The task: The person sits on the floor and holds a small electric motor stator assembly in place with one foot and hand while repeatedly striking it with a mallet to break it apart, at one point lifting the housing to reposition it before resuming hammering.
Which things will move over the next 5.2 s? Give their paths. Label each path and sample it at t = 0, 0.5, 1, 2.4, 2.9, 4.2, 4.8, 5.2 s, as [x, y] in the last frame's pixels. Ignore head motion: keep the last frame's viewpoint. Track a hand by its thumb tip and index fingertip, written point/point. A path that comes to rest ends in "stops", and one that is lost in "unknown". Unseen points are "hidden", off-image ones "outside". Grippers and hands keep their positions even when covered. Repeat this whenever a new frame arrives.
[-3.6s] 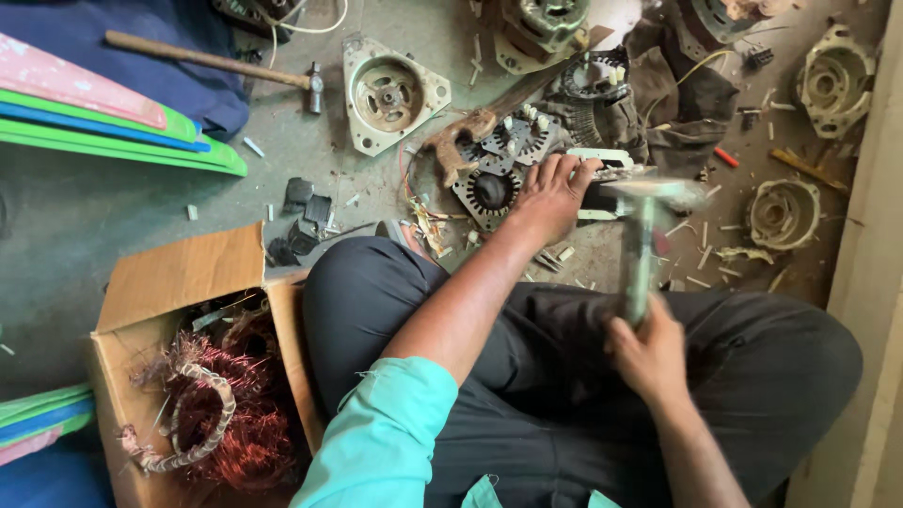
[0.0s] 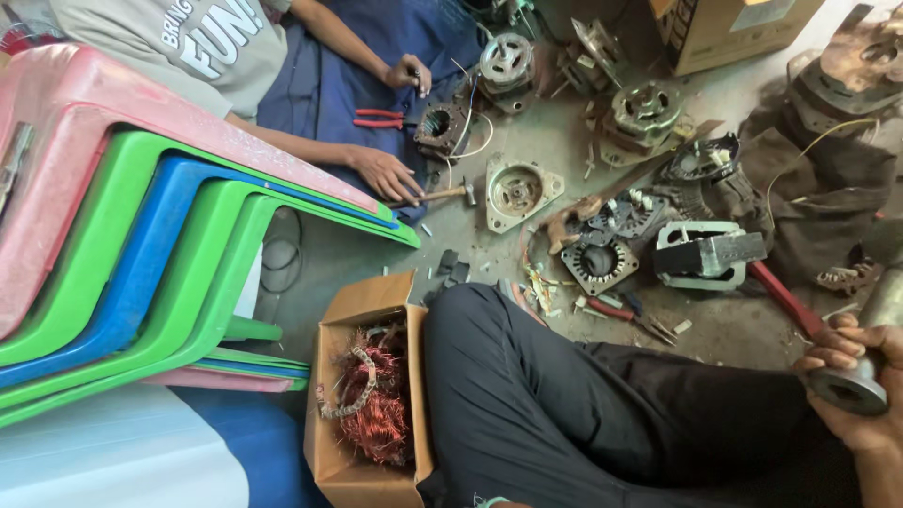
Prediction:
metal rod mallet with disc head: [878, 322] [869, 346] [898, 296] [886, 428] [837, 369] [799, 384] [778, 390] [794, 393]
motor stator assembly in white housing: [704, 255] [704, 255] [704, 255] [716, 253] [730, 248] [718, 253] [712, 260] [716, 261]
right hand: [859, 350]/[862, 341] [859, 345]/[872, 348] [859, 340]/[856, 335] [750, 362]/[777, 365] [732, 384]/[749, 373] [735, 427]/[739, 416] [720, 444]/[722, 431] [730, 439]/[730, 431]

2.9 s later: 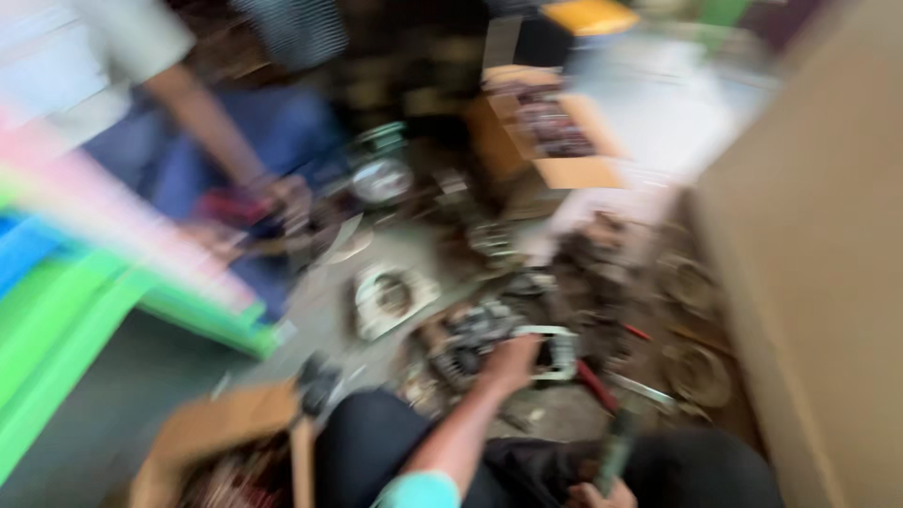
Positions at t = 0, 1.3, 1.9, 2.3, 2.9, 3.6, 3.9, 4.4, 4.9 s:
metal rod mallet with disc head: [618, 440] [602, 456] [591, 465] [603, 465] [608, 450] [571, 459] outside [605, 418] outside
left hand: [536, 362]/[537, 347] [519, 368]/[523, 341] [519, 409]/[506, 320] [516, 402]/[516, 326] [508, 379]/[517, 327] [524, 391]/[523, 340] [539, 387]/[543, 346] [530, 374]/[541, 352] [536, 373]/[543, 358]
right hand: [560, 468]/[568, 455] [571, 506]/[571, 495] outside outside [577, 505]/[578, 493] outside outside/[633, 491] [607, 486]/[617, 479] outside/[739, 488]

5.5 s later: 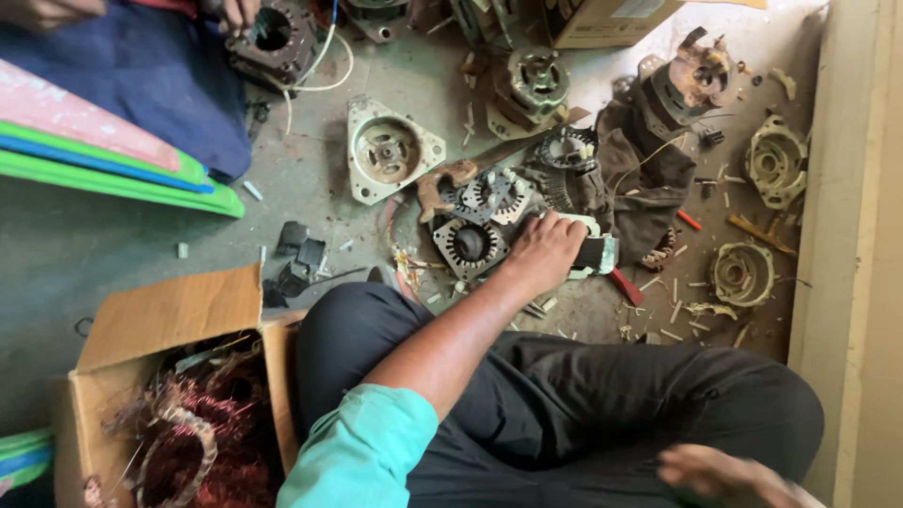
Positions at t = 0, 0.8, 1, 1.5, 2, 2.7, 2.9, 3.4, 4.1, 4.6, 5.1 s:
metal rod mallet with disc head: [743, 501] [711, 502] [734, 479] [678, 368] [680, 341] [757, 424] [635, 337] [790, 470] [778, 469] [771, 468] [627, 321]
left hand: [564, 246]/[573, 235] [551, 263]/[578, 231] [550, 269]/[575, 234] [551, 265]/[573, 231] [551, 262]/[574, 231] [552, 265]/[576, 231] [554, 258]/[576, 231] [560, 258]/[582, 233] [551, 265]/[580, 236] [552, 265]/[580, 230] [551, 245]/[570, 229]
right hand: [722, 446]/[725, 437] [697, 447]/[717, 424] [768, 455]/[786, 433] [624, 414]/[638, 395] [614, 378]/[620, 364] [650, 383]/[646, 375] [596, 403]/[600, 390] [709, 399]/[715, 374] [750, 464]/[734, 453] [688, 451]/[672, 419] [600, 381]/[604, 372]

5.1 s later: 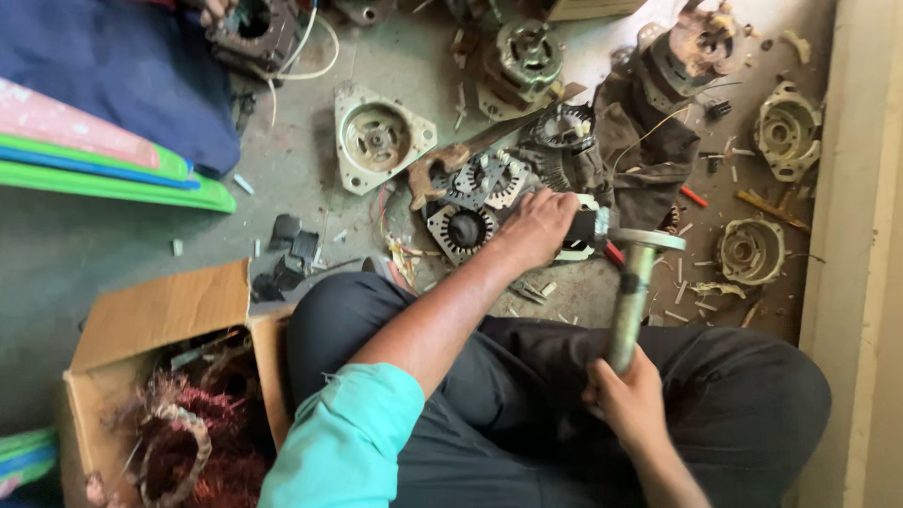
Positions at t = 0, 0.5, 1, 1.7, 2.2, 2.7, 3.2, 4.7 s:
metal rod mallet with disc head: [629, 303] [803, 485] [798, 473] [748, 400] [623, 295] [660, 343] [708, 407] [790, 470]
left hand: [550, 229]/[570, 211] [555, 237]/[572, 216] [557, 242]/[577, 216] [552, 255]/[590, 207] [548, 253]/[580, 195] [549, 257]/[582, 201] [545, 254]/[579, 211] [549, 249]/[578, 213]
right hand: [603, 365]/[607, 356] [719, 405]/[699, 392] [685, 464]/[699, 436] [671, 432]/[675, 409] [607, 369]/[607, 362] [735, 466]/[766, 453] [650, 438]/[661, 410] [694, 455]/[703, 437]

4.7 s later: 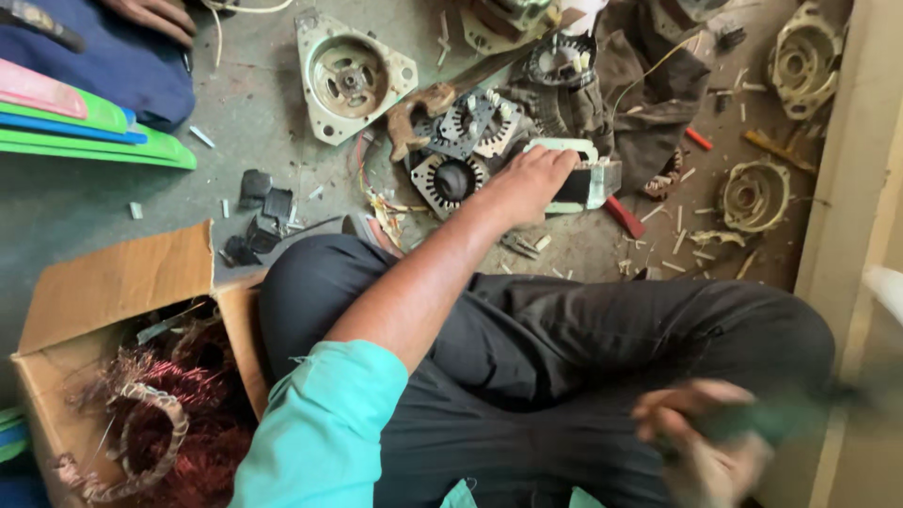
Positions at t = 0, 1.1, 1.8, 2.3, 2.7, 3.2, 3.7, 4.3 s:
metal rod mallet with disc head: [783, 416] [761, 339] [814, 397] [831, 479] [619, 256] [685, 314] [789, 407] [640, 297]
left hand: [542, 199]/[574, 159] [536, 200]/[572, 159] [548, 196]/[559, 159] [550, 193]/[561, 160] [546, 191]/[563, 160] [541, 182]/[559, 156] [545, 179]/[563, 153] [535, 191]/[561, 156]
right hand: [687, 405]/[697, 386] [661, 335]/[684, 320] [708, 339]/[709, 319] [733, 457]/[731, 416] [582, 326]/[583, 321] [756, 391]/[747, 383] [671, 400]/[659, 368] [601, 360]/[592, 350]

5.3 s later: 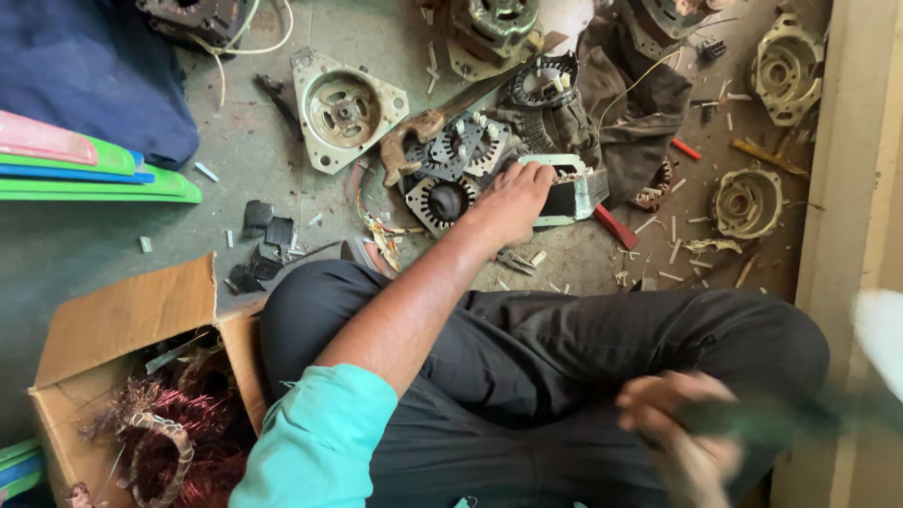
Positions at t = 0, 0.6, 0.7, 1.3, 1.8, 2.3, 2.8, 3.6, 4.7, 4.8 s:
metal rod mallet with disc head: [783, 416] [616, 282] [708, 361] [625, 278] [842, 451] [832, 470] [637, 297] [625, 283] hidden hidden
left hand: [520, 215]/[545, 179] [521, 213]/[547, 176] [523, 211]/[552, 173] [526, 215]/[549, 172] [525, 198]/[554, 159] [528, 207]/[561, 167] [530, 202]/[573, 146] [530, 195]/[543, 171] [530, 203]/[552, 170] [528, 211]/[547, 172]
right hand: [666, 407]/[693, 367] [585, 356]/[583, 349] [640, 411]/[640, 381] [591, 342]/[585, 337] [727, 387]/[731, 375] [721, 389]/[673, 403] [606, 356]/[603, 348] [589, 348]/[584, 341] [820, 473]/[833, 449] [761, 401]/[767, 381]

